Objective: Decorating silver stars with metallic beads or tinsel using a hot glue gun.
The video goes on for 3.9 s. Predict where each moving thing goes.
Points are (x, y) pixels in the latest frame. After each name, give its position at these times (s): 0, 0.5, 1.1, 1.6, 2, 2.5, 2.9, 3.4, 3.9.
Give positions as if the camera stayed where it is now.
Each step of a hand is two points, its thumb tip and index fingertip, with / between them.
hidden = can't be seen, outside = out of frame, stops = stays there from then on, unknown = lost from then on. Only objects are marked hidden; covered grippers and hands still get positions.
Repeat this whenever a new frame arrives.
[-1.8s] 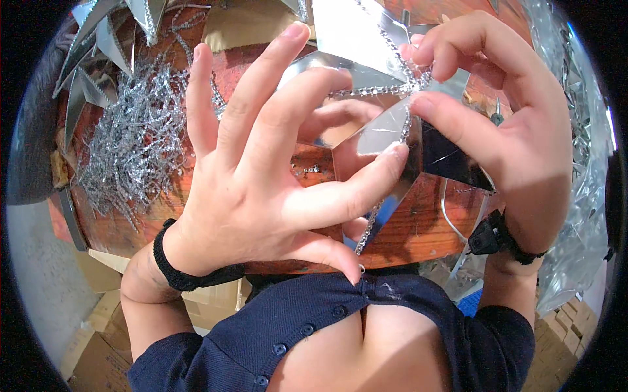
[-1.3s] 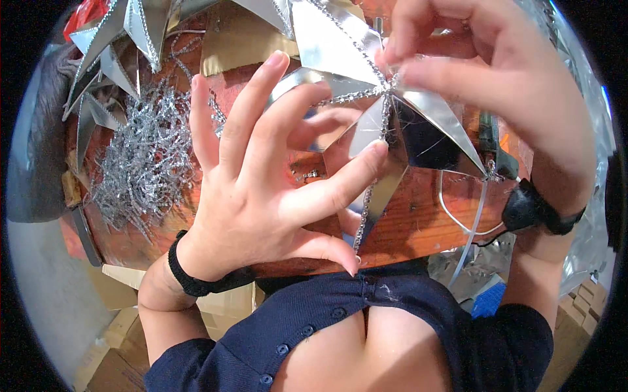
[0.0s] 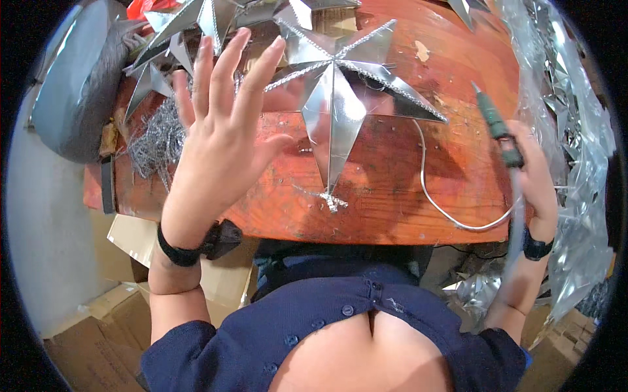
silver star with bead trim: (334, 62) (347, 62) (351, 60) (353, 58) (355, 57) (354, 61) (356, 60) (355, 61) (350, 59)
green hot glue gun: (498, 132) (402, 141) (394, 122) (397, 130) (406, 164) (468, 96) (487, 103) (446, 123) (488, 159)
silver bead strand: (329, 200) (329, 200) (329, 200) (329, 200) (329, 200) (329, 200) (329, 200) (329, 200) (345, 212)
left hand: (258, 120)/(268, 45) (247, 106)/(236, 104) (248, 115)/(229, 125) (245, 114)/(240, 115) (249, 114)/(243, 109) (259, 125)/(251, 123) (265, 126)/(255, 123) (269, 129)/(257, 122) (320, 225)/(322, 200)
right hand: (507, 158)/(507, 128) (446, 207)/(445, 155) (432, 140)/(442, 142) (437, 163)/(446, 145) (446, 160)/(456, 131) (513, 145)/(523, 129) (523, 142)/(527, 134) (471, 135)/(474, 132) (485, 175)/(496, 158)

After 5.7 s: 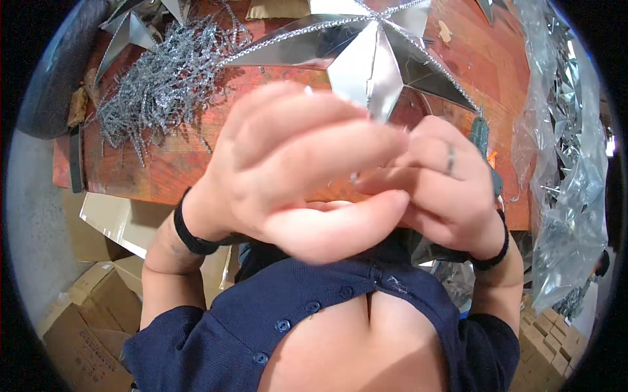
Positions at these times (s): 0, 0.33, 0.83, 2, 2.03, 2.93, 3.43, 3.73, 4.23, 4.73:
silver star with bead trim: (378, 20) (378, 20) (382, 19) (392, 28) (391, 28) (388, 27) (384, 23) (378, 21) (382, 20) (383, 17)
silver bead strand: hidden (403, 202) (405, 117) (391, 95) (390, 95) (389, 95) (390, 93) (384, 95) (389, 91) (396, 89)
left hand: (360, 199)/(387, 212) (350, 141)/(377, 50) (366, 135)/(374, 60) (362, 136)/(366, 43) (363, 136)/(367, 42) (357, 137)/(356, 30) (362, 133)/(357, 19) (363, 130)/(350, 10) (376, 133)/(360, 1) (375, 133)/(367, 4)
right hand: (382, 206)/(379, 190) (411, 230)/(415, 205) (423, 110)/(418, 91) (408, 66)/(409, 58) (408, 66)/(410, 57) (405, 69)/(407, 55) (400, 67)/(403, 50) (398, 67)/(400, 49) (406, 65)/(406, 46) (410, 51)/(407, 29)

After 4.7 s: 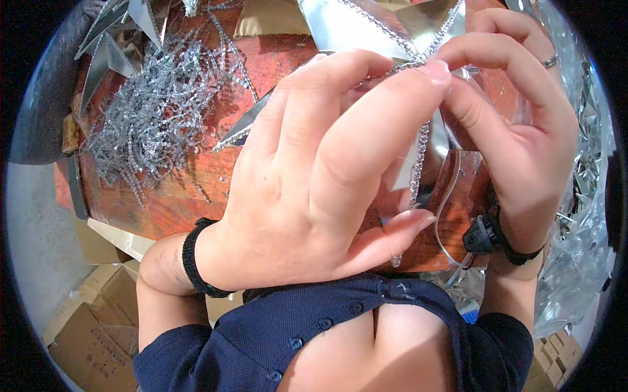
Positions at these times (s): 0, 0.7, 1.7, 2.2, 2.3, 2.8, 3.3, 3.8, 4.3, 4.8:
silver star with bead trim: (420, 63) (410, 67) (414, 64) (406, 57) (410, 59) (399, 96) (399, 96) (397, 95) (382, 99) (386, 100)
green hot glue gun: (501, 192) (501, 192) (501, 192) (501, 192) (501, 192) (501, 192) (491, 176) (585, 177) (515, 179) (494, 176)
silver bead strand: (421, 152) (415, 174) (400, 164) (400, 164) (400, 164) hidden hidden hidden hidden hidden
left hand: (390, 204)/(400, 48) (387, 211)/(398, 64) (381, 181)/(392, 45) unknown
right hand: (447, 104)/(447, 74) (432, 93)/(427, 64) (559, 50)/(534, 33) (518, 134)/(493, 106) (515, 131)/(492, 106) (485, 276)/(479, 234) (497, 213)/(515, 180) (563, 180)/(563, 155) (520, 281)/(509, 185) (511, 282)/(489, 177)

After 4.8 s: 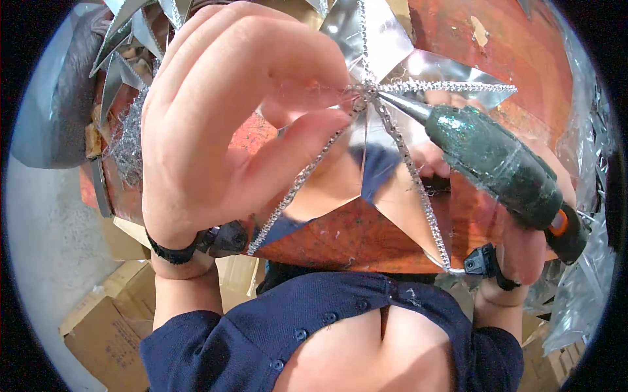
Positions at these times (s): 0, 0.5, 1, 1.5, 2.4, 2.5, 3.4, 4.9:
silver star with bead trim: (370, 90) (368, 88) (372, 86) (375, 84) (362, 67) (362, 67) (369, 61) (506, 5)
green hot glue gun: (496, 167) (495, 164) (504, 177) (501, 174) (575, 154) (553, 148) (557, 152) (557, 152)
left hand: (321, 110)/(335, 76) (299, 99)/(327, 66) (303, 94)/(349, 70) (284, 84)/(321, 59) (30, 259)/(28, 275) (43, 255)/(36, 279) unknown
right hand: (511, 294)/(488, 168) (508, 321)/(487, 176) (519, 326)/(488, 160) (507, 333)/(476, 169) (573, 172)/(580, 157) (549, 181)/(561, 151) (467, 137)/(465, 104) (542, 99)/(549, 77)

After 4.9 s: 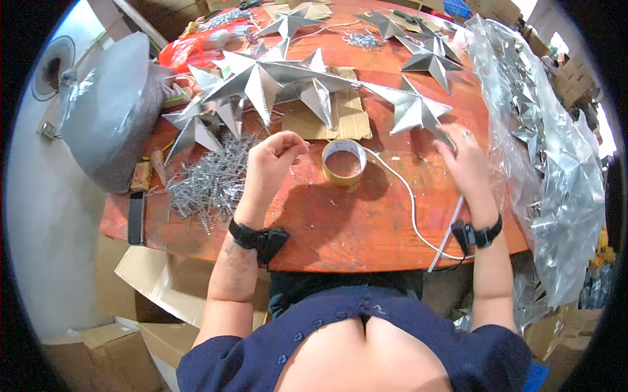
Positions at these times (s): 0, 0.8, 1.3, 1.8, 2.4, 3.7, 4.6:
silver star with bead trim: (420, 98) (419, 101) (419, 101) (419, 101) (425, 95) (169, 352) hidden
silver star with bead trim: (255, 65) (255, 65) (251, 58) (104, 302) (201, 358) hidden hidden
left hand: (301, 146)/(302, 142) (240, 104)/(256, 110) (258, 100)/(263, 105) (134, 325)/(132, 308) (165, 321)/(171, 322) (173, 349)/(173, 344) (288, 118)/(270, 96)
right hand: (441, 142)/(443, 128) (403, 114)/(395, 122) (455, 170)/(445, 177) (428, 131)/(411, 139) (429, 100)/(411, 107) (338, 151)/(314, 159) (344, 97)/(344, 104)

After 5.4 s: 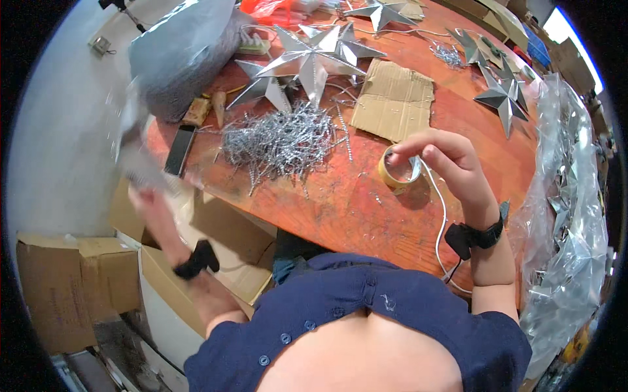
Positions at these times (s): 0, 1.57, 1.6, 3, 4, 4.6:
silver star with bead trim: (312, 52) (353, 13) (360, 13) (233, 163) hidden hidden
silver star with bead trim: (267, 78) (252, 54) (238, 52) hidden hidden hidden
silver star with bead trim: (343, 41) (343, 41) (343, 41) (343, 41) (342, 37) (200, 114)
left hand: (155, 180)/(158, 189) (251, 86)/(226, 54) (246, 82)/(215, 51) (235, 234)/(219, 199) (168, 248)/(173, 248) (143, 195)/(181, 160)
right hand: (426, 149)/(400, 149) (404, 67)/(389, 66) (415, 71)/(398, 66) (285, 181)/(277, 155) (355, 66)/(371, 65) (257, 138)/(265, 130)

